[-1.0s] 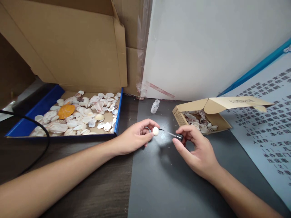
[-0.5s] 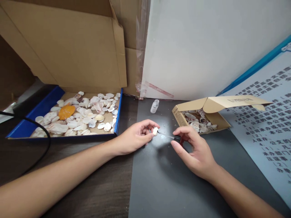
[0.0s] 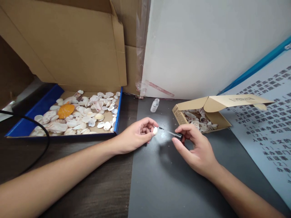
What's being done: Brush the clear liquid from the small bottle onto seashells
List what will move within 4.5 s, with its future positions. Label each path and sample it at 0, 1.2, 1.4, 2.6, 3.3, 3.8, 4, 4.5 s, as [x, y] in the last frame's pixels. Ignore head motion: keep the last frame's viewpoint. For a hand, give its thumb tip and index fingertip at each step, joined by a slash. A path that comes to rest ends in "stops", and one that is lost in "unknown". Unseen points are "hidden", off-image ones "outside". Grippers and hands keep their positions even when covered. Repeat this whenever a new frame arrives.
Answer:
right hand: [173, 139]/[175, 135] [173, 141]/[173, 136] [173, 142]/[173, 137] [173, 141]/[173, 137] [171, 143]/[171, 139] [172, 142]/[171, 138] [172, 142]/[171, 139] [172, 141]/[172, 135]

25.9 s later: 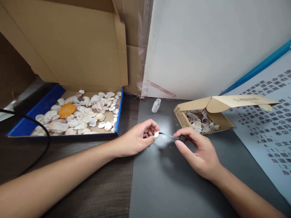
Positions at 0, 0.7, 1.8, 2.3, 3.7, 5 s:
left hand: [161, 136]/[159, 134] [160, 139]/[157, 137] [159, 138]/[156, 136] [156, 141]/[154, 137] stops

